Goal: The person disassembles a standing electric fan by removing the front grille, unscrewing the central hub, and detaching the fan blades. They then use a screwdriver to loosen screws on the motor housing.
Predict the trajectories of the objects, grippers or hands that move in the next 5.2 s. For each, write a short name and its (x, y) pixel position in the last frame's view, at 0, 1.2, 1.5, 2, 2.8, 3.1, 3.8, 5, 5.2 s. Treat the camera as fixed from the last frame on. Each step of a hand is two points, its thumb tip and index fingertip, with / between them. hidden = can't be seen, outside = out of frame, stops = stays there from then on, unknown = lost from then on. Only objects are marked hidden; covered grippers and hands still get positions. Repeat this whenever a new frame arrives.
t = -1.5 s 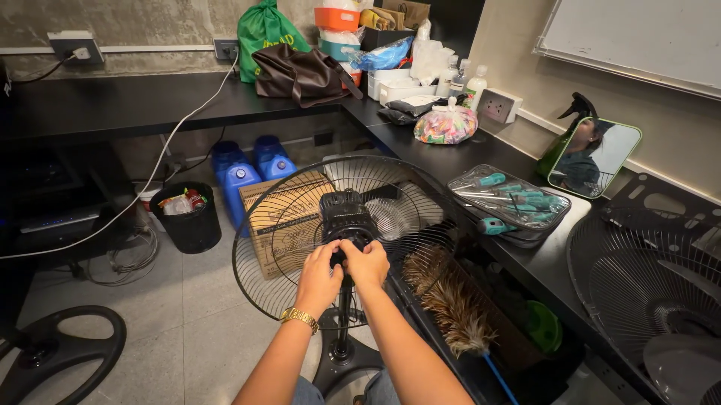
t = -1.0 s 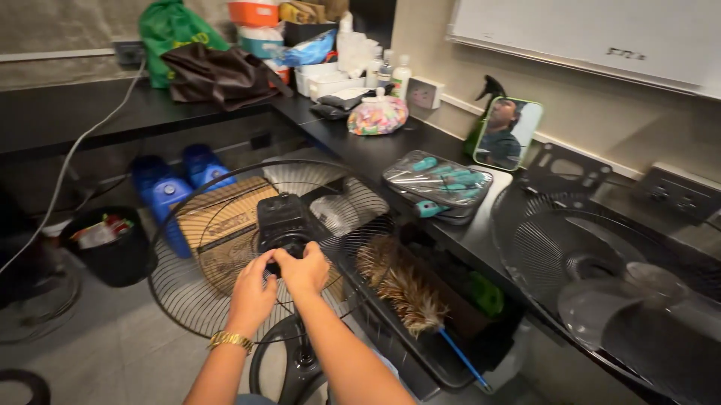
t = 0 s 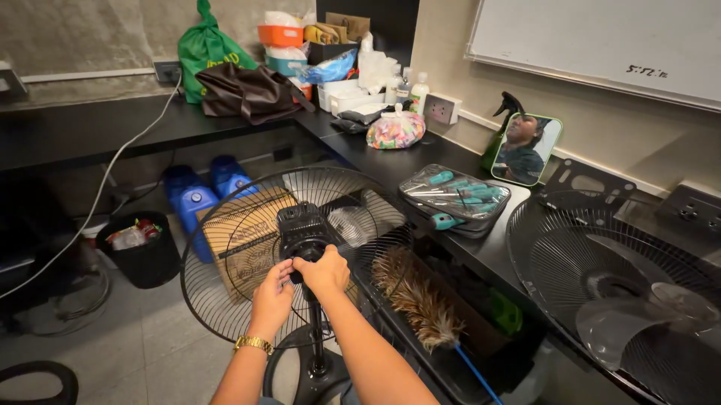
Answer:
black wire rear fan grille: (299, 256) (299, 256) (299, 256) (299, 256) (303, 256) (301, 253) (297, 251) (284, 245) (286, 246)
left hand: (288, 286)/(289, 262) (297, 254)/(303, 268) (298, 244)/(305, 259) (297, 222)/(287, 201) (295, 176)/(289, 181) (294, 175)/(291, 180) (291, 174)/(282, 180) (296, 179)/(279, 187) (293, 176)/(277, 185)
right hand: (296, 263)/(325, 256) (308, 245)/(316, 276) (306, 249)/(317, 272) (313, 246)/(312, 268) (311, 248)/(308, 264) (313, 249)/(308, 256) (287, 269)/(321, 248) (292, 265)/(317, 257) (298, 255)/(319, 252)

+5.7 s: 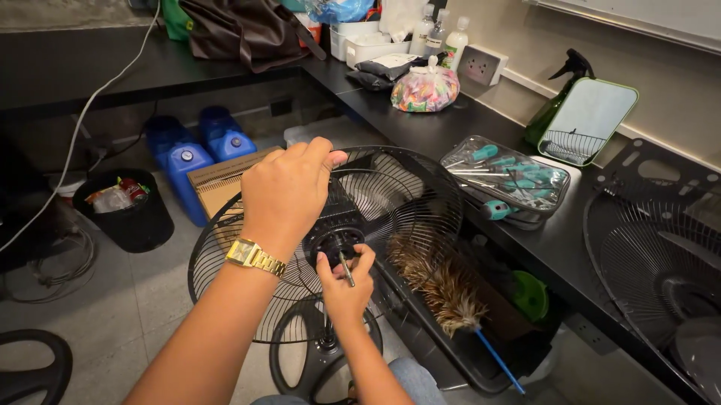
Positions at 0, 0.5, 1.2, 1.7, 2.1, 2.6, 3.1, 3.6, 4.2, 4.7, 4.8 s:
black wire rear fan grille: (329, 242) (331, 243) (331, 240) (327, 245) (325, 245) (335, 262) (320, 259) (295, 258) (311, 264) stops
black standing fan body with motor housing: (338, 220) (338, 220) (338, 220) (338, 220) (333, 219) (348, 232) (334, 230) (327, 228) stops
black plastic grille lock nut: (339, 252) (340, 253) (337, 255) (342, 248) (334, 260) (330, 274) (326, 271) (293, 258) (300, 265) stops
left hand: (342, 155)/(320, 162) (338, 159)/(320, 166) (335, 157)/(321, 160) (330, 284)/(326, 255) (360, 261)/(318, 256) (350, 271)/(317, 266) (342, 270)/(312, 263) (300, 255)/(285, 250) (308, 257)/(292, 265) stops
right hand: (321, 255)/(355, 247) (320, 257)/(349, 253) (317, 257)/(347, 249) (425, 247)/(446, 228) (451, 204)/(447, 189) (483, 227)/(446, 221) (368, 209)/(357, 201) (353, 224)/(358, 199) (359, 230)/(361, 208) stops

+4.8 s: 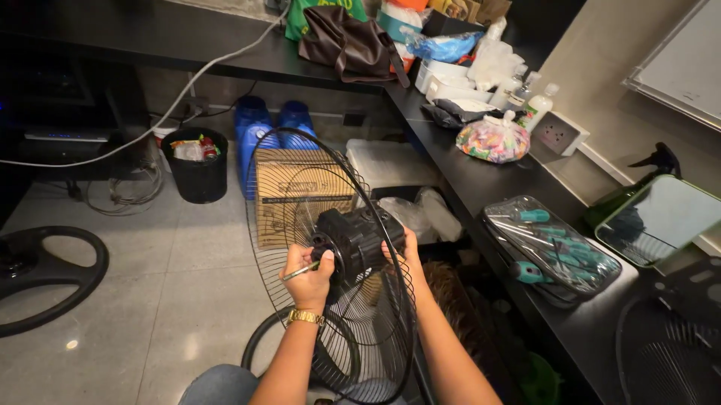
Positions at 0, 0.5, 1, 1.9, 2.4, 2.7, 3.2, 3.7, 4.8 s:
black plastic grille lock nut: (320, 258) (325, 259) (326, 261) (332, 264) hidden hidden hidden hidden (328, 274)
left hand: (334, 254)/(316, 258) (337, 258)/(316, 255) (340, 256)/(312, 265) (335, 286)/(320, 250) (327, 262)/(324, 256) (325, 261)/(324, 256) (326, 261)/(321, 255) (325, 283)/(319, 262) (344, 283)/(330, 295)

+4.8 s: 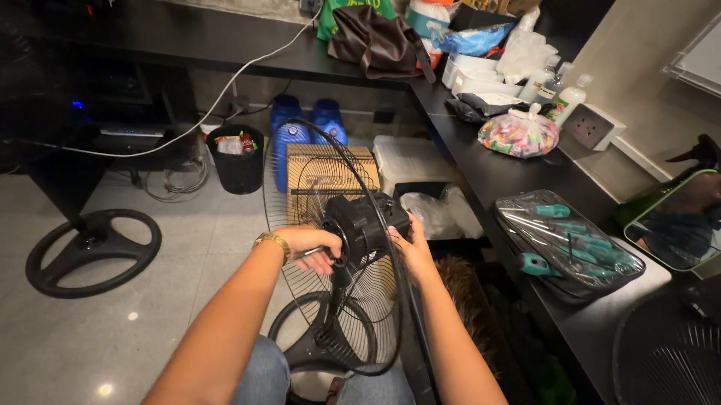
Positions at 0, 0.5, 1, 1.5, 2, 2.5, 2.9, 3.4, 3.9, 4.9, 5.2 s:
black wire rear fan grille: (336, 245) (338, 241) (338, 244) (330, 242) (335, 239) (352, 232) (351, 234) (351, 234) (351, 234) (361, 243) (365, 253)
black standing fan body with motor housing: (364, 226) (360, 224) (353, 230) (343, 230) (346, 227) (363, 219) (368, 231) stops
black plastic grille lock nut: (330, 244) (328, 240) (327, 243) (326, 242) (336, 241) (349, 238) (352, 242) (351, 243) (357, 244) (364, 257) (376, 260)
left hand: (342, 252)/(332, 264) (333, 261)/(324, 230) (326, 236)/(318, 248) (334, 257)/(320, 237) (349, 256)/(322, 237) (360, 236)/(335, 240) (360, 235)/(343, 258) (350, 234)/(337, 254) (368, 241)/(338, 247) (251, 202)/(255, 188) (257, 217)/(259, 201)
right hand: (391, 232)/(400, 213) (390, 231)/(400, 213) (419, 226)/(428, 212) (388, 297)/(415, 254) (433, 269)/(440, 233) (461, 245)/(459, 227) (454, 285)/(483, 275) (364, 272)/(372, 252) (367, 270)/(375, 252) (375, 246)/(356, 259) (384, 255)/(376, 265)

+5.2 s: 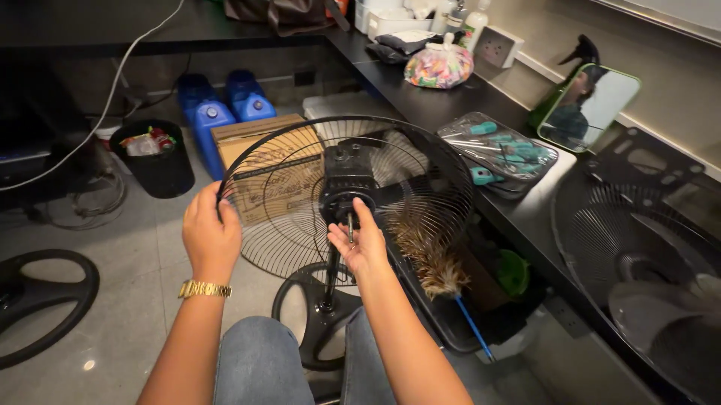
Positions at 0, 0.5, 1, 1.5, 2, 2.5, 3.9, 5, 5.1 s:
black wire rear fan grille: (345, 202) (348, 204) (348, 202) (348, 207) (347, 207) (345, 205) (314, 210) (329, 233) (330, 235)
black plastic grille lock nut: (349, 214) (353, 215) (352, 213) (356, 216) (355, 222) (347, 223) (719, 327) outside outside
left hand: (225, 202)/(222, 186) (227, 205)/(225, 188) (226, 202)/(222, 189) (228, 205)/(224, 192) (225, 206)/(221, 192) (225, 205)/(221, 192) (204, 215)/(202, 211) (174, 263)/(162, 258) (166, 275)/(149, 267)
right hand: (356, 206)/(350, 219) (349, 205)/(368, 213) (356, 205)/(368, 218) (346, 209)/(376, 211) (368, 212)/(369, 217) (364, 217)/(358, 220) (696, 349)/(709, 316) (460, 368)/(488, 308) (477, 369)/(489, 318)

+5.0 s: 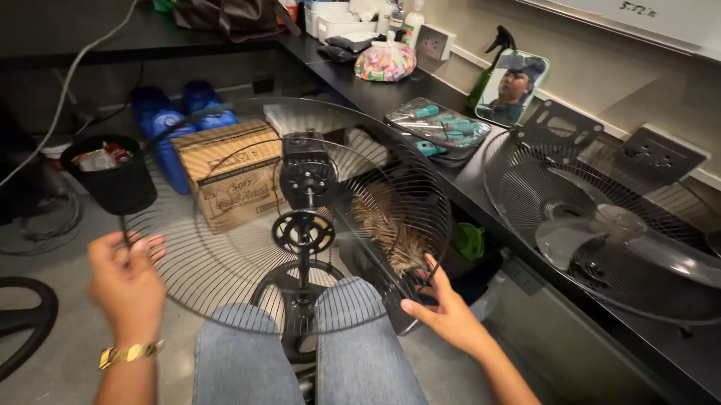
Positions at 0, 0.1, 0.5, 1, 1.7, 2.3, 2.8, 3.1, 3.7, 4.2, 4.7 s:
black wire rear fan grille: (293, 219) (293, 221) (373, 175) (560, 199) (571, 210) stops
black standing fan body with motor housing: (306, 171) (306, 171) (306, 171) (306, 171) (306, 171) (306, 171) (306, 171) (306, 171) (298, 166) (280, 169) (273, 176)
left hand: (143, 242)/(131, 238) (137, 252)/(120, 246) (252, 179)/(241, 145) (474, 135)/(470, 124) (485, 154)/(472, 150) (478, 168)/(462, 150) (298, 238)/(302, 229) (277, 215)/(272, 204) (288, 176)/(279, 158) (270, 183)/(263, 168) (261, 187)/(253, 170)
right hand: (408, 301)/(429, 252) (420, 297)/(429, 258) (677, 229)/(666, 193) outside outside outside (354, 265)/(349, 263) (324, 213)/(318, 216) (318, 194)/(324, 170) (308, 200)/(309, 177) (301, 204)/(303, 180)

